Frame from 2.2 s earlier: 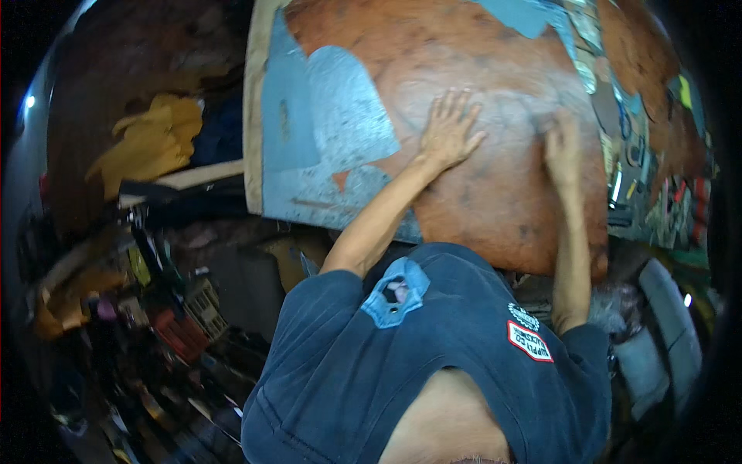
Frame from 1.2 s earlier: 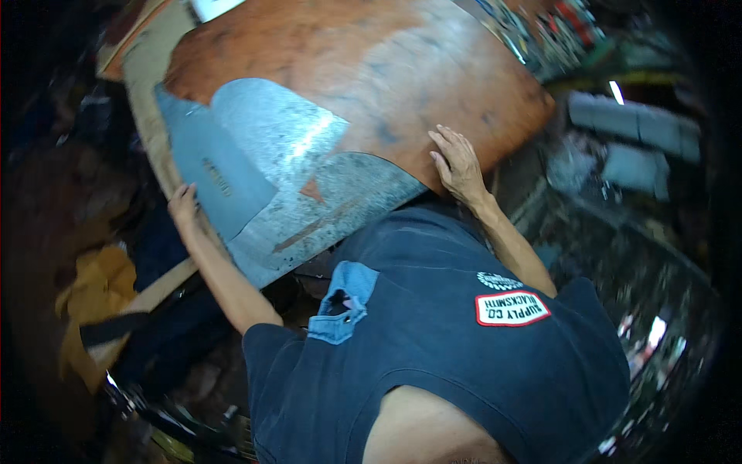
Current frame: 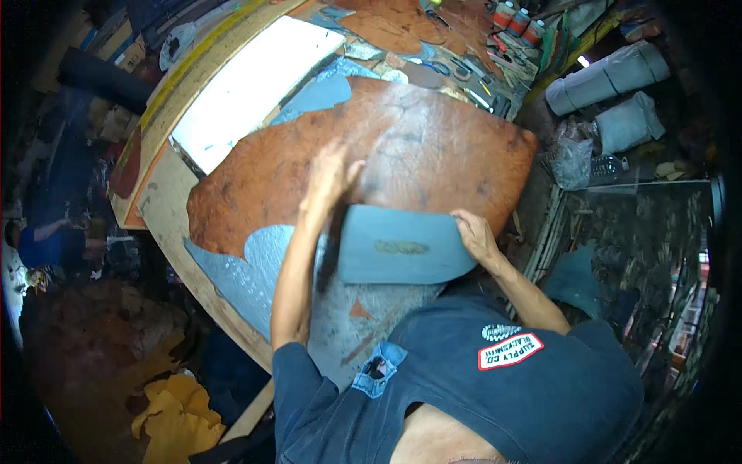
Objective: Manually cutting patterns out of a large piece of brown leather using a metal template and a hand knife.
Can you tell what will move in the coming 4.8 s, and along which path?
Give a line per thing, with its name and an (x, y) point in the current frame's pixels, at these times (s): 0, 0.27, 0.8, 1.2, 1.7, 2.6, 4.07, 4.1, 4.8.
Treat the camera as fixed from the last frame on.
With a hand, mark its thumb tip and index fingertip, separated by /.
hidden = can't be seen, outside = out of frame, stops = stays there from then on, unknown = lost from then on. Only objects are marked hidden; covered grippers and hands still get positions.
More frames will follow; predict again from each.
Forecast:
large brown leather hide: (377, 162) (377, 162) (377, 162) (385, 168) (351, 183) (189, 183) (318, 213) (317, 214) (320, 239)
large arch-shaped metal template: (402, 246) (398, 259) (405, 256) (442, 256) (521, 183) outside (472, 150) (470, 149) (453, 137)
small rounded metal template: (319, 96) (325, 100) (346, 65) (413, 67) stops
left hand: (363, 166)/(351, 143) (331, 120)/(309, 85) (335, 46)/(335, 50) (284, 116)/(274, 107) (214, 203)/(189, 201) (184, 309)/(185, 296) (395, 268)/(400, 282) (395, 270)/(401, 285) (400, 226)/(371, 217)
right hand: (457, 221)/(450, 216) (450, 236)/(448, 232) (444, 241)/(444, 236) (477, 197)/(477, 192) (524, 137)/(525, 134) outside (517, 178)/(506, 168) (516, 176)/(506, 166) (501, 153)/(489, 140)

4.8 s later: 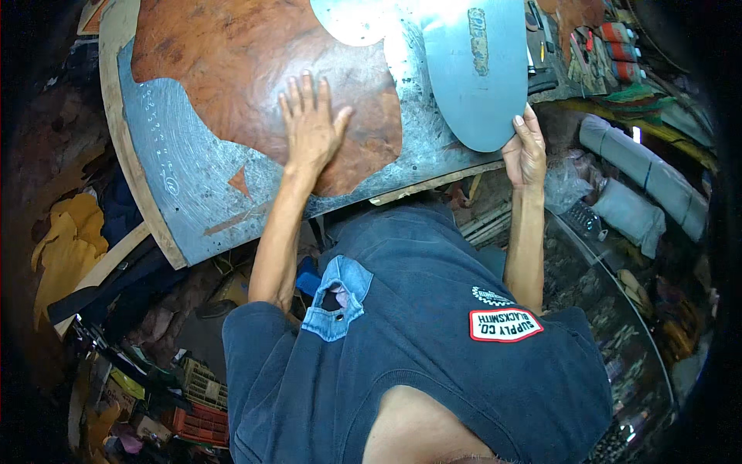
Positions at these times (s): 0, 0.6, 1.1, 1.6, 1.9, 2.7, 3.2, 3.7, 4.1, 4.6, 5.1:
large brown leather hide: (261, 64) (261, 64) (261, 64) (261, 64) (261, 64) (235, 15) outside outside stops
large arch-shaped metal template: (478, 60) (264, 111) (149, 189) (151, 207) (159, 196) (170, 176) (209, 126) (235, 117) (236, 143) (238, 154) (254, 134)
left hand: (347, 109)/(321, 81) (264, 185)/(268, 170) (147, 231)/(144, 215) (150, 247)/(147, 231) (152, 233)/(152, 218) (147, 216)/(160, 191) (177, 169)/(191, 152) (207, 166)/(212, 150) (214, 182)/(220, 170) (217, 189)/(219, 186) (234, 189)/(235, 181)
right hand: (518, 118)/(515, 97) (336, 167)/(329, 134) (342, 138)/(338, 118) (348, 136)/(344, 115) (351, 197)/(348, 174) (348, 196)/(343, 182) (352, 175)/(350, 163) (354, 141)/(349, 121) (436, 55)/(430, 52) outside outside

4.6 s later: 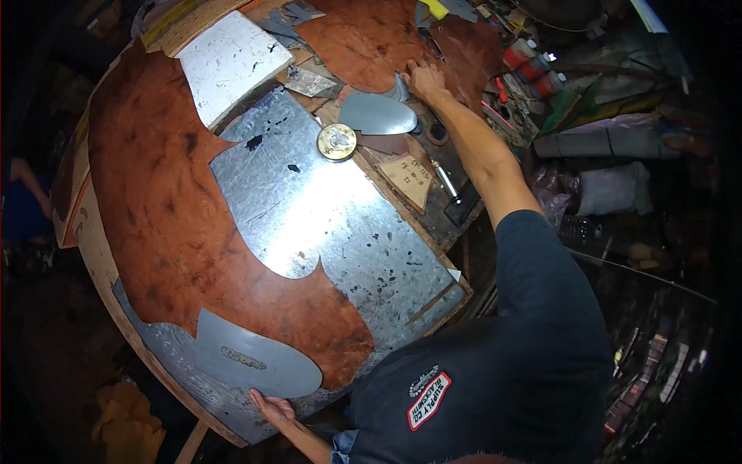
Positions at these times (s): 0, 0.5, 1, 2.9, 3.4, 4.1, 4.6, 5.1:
large arch-shaped metal template: (252, 357) (257, 339) (252, 317) (374, 282) (489, 321) (436, 248) (394, 257) (396, 249)
left hand: (250, 391)/(249, 383) (262, 386)/(260, 378) (245, 357)/(245, 337) (251, 372)/(241, 367) (270, 330)/(241, 313) (316, 372)/(295, 357) (315, 367)/(284, 352) (348, 357)/(334, 339)
right hand: (402, 73)/(408, 60) (414, 64)/(416, 63) (303, 254)/(283, 229) (340, 326)/(312, 336) (496, 318)/(490, 306) (468, 297)/(465, 277) (438, 296)/(429, 280) (449, 280)/(440, 263)

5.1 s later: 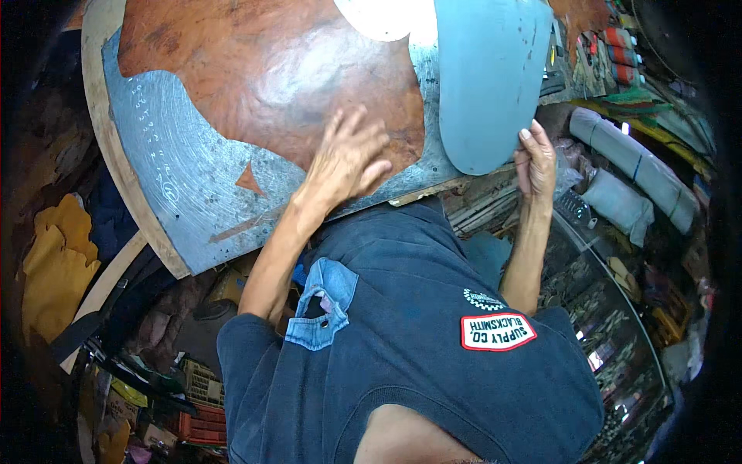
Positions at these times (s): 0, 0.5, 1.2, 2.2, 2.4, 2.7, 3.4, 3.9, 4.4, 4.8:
large arch-shaped metal template: (490, 79) (383, 139) (326, 110) (345, 102) (347, 102) (348, 106) (354, 108) stops
left hand: (386, 164)/(380, 134) (351, 151)/(345, 122) (278, 153)/(263, 140) (327, 193)/(312, 140) (326, 190)/(315, 139) (325, 187)/(312, 134) (333, 190)/(324, 149) (329, 191)/(323, 156) (327, 193)/(318, 155) (331, 185)/(320, 151)
right hand: (528, 134)/(523, 116) (437, 68)/(409, 41) (394, 155)/(388, 126) (415, 139)/(407, 120) (416, 141)/(409, 121) (423, 146)/(413, 126) (428, 151)/(420, 131) (429, 154)/(418, 134) stops

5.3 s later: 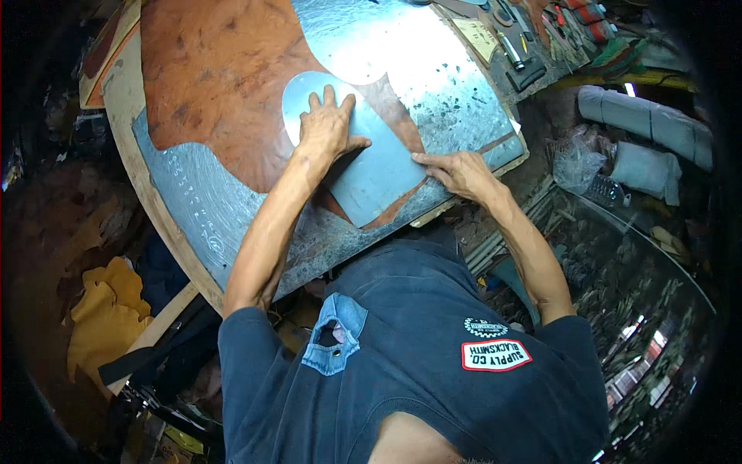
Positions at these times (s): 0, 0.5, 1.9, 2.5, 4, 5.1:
metal-handled hand knife: (510, 51) (510, 51) (287, 131) (287, 134) (349, 222) (277, 114)
left hand: (359, 144)/(347, 101) (348, 161)/(334, 109) (366, 125)/(354, 103) (364, 147)/(362, 110) (328, 160)/(336, 128) (353, 142)/(337, 110)
right hand: (428, 173)/(414, 159) (444, 130)/(440, 126) (298, 140)/(297, 127) (293, 136)/(296, 129) (357, 223)/(353, 208) (294, 103)/(281, 107)

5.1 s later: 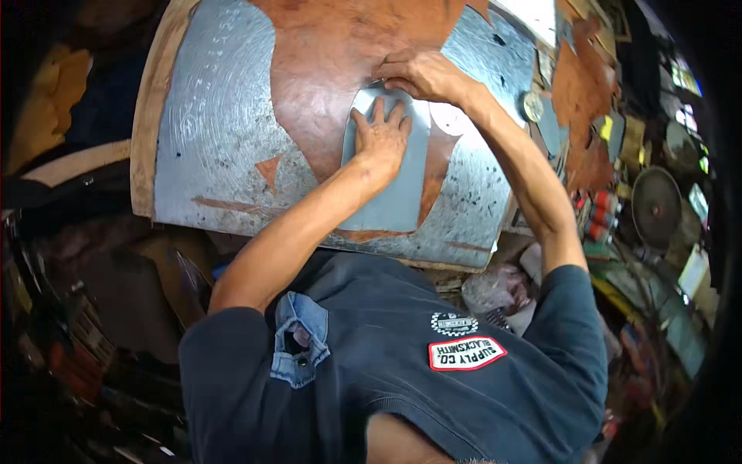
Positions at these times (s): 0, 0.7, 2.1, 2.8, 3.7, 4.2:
metal-handled hand knife: (377, 81) (367, 80) (405, 67) (417, 76) (421, 195) (422, 247)
right hand: (391, 86)/(378, 77) (381, 77)/(368, 75) (417, 68)/(407, 59) (423, 82)/(416, 71) (420, 202)/(425, 193) (420, 259)/(424, 246)

